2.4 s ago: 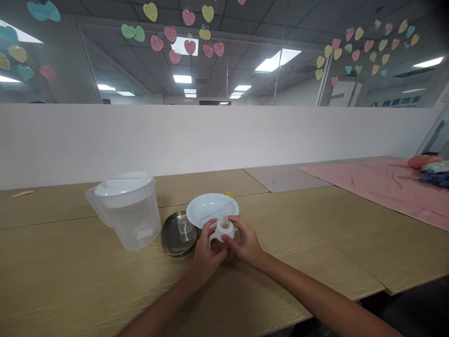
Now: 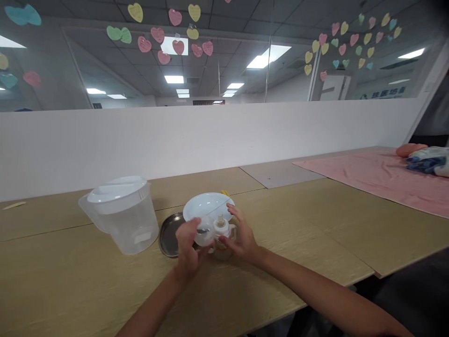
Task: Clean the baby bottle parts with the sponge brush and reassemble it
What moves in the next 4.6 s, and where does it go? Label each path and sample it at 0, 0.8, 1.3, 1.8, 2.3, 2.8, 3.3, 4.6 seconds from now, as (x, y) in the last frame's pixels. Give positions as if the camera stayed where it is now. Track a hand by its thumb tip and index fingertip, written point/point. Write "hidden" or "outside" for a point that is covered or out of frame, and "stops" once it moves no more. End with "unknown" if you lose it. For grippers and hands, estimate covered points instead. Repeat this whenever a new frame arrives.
clear dome bottle cap: (204, 234) (220, 220) (219, 220) (220, 219) (220, 220) (220, 219) (221, 222) (202, 215)
left hand: (209, 239)/(198, 223) (218, 242)/(211, 217) (220, 241)/(212, 216) (220, 239)/(214, 218) (220, 240)/(215, 221) (222, 246)/(213, 217) (221, 246)/(214, 215) (226, 248)/(219, 219)
right hand: (223, 239)/(229, 212) (223, 231)/(225, 209) (223, 231)/(224, 209) (224, 231)/(224, 209) (224, 231)/(222, 216) (224, 228)/(222, 215) (226, 226)/(223, 217) (229, 215)/(221, 208)

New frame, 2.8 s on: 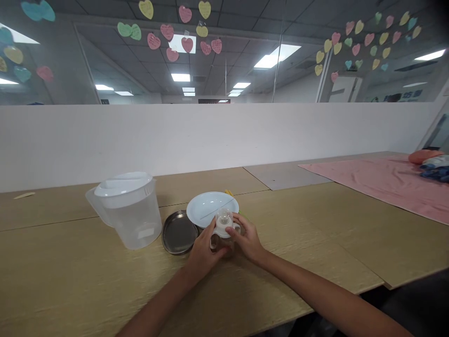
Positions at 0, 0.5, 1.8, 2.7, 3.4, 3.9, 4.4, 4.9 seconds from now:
clear dome bottle cap: (224, 219) (226, 221) (206, 214) stops
left hand: (225, 246)/(217, 216) (224, 246)/(218, 215) (229, 248)/(223, 219) (226, 247)/(220, 217) (226, 247)/(219, 217) (232, 251)/(225, 220) (230, 249)/(221, 219) (227, 248)/(220, 220)
right hand: (228, 228)/(226, 215) (230, 226)/(228, 217) (234, 215)/(225, 207) (227, 230)/(226, 220) (232, 229)/(222, 223) (241, 226)/(230, 214) (237, 229)/(233, 215) (231, 231)/(230, 216)

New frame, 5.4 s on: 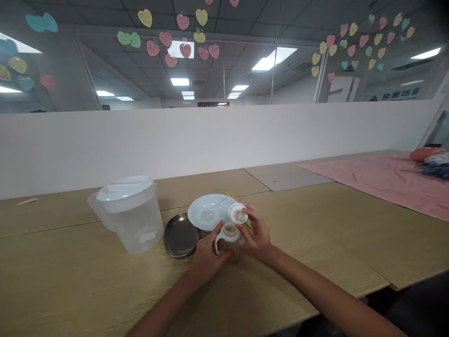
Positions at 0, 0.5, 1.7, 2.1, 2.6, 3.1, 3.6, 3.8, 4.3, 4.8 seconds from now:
white screw collar ring: (238, 213) (254, 193) (231, 212) (235, 208) (233, 209) (235, 207) (238, 207) (238, 207) (225, 201) (212, 227)
silicone nipple with straw: (240, 215) (256, 194) (232, 206) (239, 200) (236, 201) (237, 201) (242, 205) (244, 207) (231, 202) (225, 214)
left hand: (230, 251)/(222, 222) (233, 252)/(223, 222) (233, 251)/(226, 223) (233, 251)/(225, 223) (228, 246)/(225, 224) (229, 247)/(224, 224) (229, 245)/(223, 223) (229, 245)/(222, 224) (219, 239)/(210, 218) (210, 239)/(209, 228)
right hand: (239, 226)/(243, 211) (253, 203)/(262, 192) (233, 215)/(232, 207) (239, 209)/(237, 203) (238, 212)/(234, 204) (237, 211)/(236, 201) (238, 213)/(239, 204) (238, 213)/(239, 206) (225, 210)/(227, 205) (223, 231)/(214, 233)

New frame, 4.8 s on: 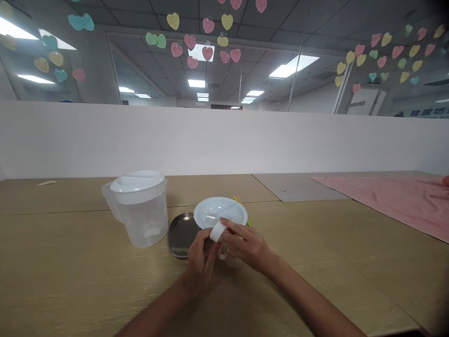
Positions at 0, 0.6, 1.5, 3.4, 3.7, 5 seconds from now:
white screw collar ring: (217, 231) (216, 232) (213, 223) (221, 224) stops
silicone nipple with straw: (233, 220) (224, 238) (239, 217) (231, 220) stops
clear plastic pitcher with white lid: (141, 209) (141, 209) (141, 209) hidden (149, 199) (173, 202)
left hand: (215, 243)/(216, 232) (213, 244)/(214, 233) (212, 232)/(216, 222) unknown
right hand: (230, 238)/(221, 238) (227, 244)/(226, 247) (242, 220)/(239, 213) (243, 218)/(241, 211) (242, 217)/(242, 209) (240, 228)/(246, 242)

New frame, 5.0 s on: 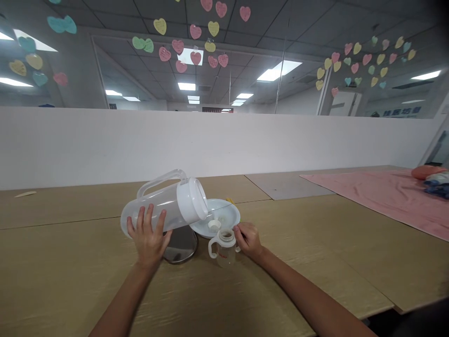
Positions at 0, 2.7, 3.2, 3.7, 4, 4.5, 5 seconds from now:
silicone nipple with straw: (225, 221) (225, 221) (225, 221) (221, 216) (218, 213) (215, 189) (213, 194)
clear plastic pitcher with white lid: (166, 206) hidden (143, 209) stops
yellow sponge brush with green handle: (229, 201) (229, 201) (243, 213) (244, 210) (248, 207) (253, 190) (237, 198)
right hand: (234, 228)/(240, 241) (249, 214)/(246, 218) (243, 222)/(243, 217) (246, 218)/(245, 215) (249, 215)/(248, 214) (251, 208)/(252, 201) (241, 214)/(236, 202)

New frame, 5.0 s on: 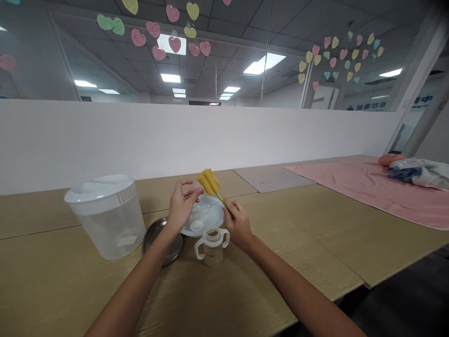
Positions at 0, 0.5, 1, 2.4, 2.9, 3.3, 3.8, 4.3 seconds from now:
silicone nipple with straw: (196, 191) (195, 193) (192, 187) (193, 182) (169, 203) (161, 227) (155, 229) (155, 229)
left hand: (202, 189)/(193, 183) (201, 193)/(199, 193) (195, 190)/(193, 190) (195, 185)/(196, 184) (169, 202)/(169, 204) (158, 227)/(157, 228) (193, 220)/(196, 212) (190, 222)/(194, 214)

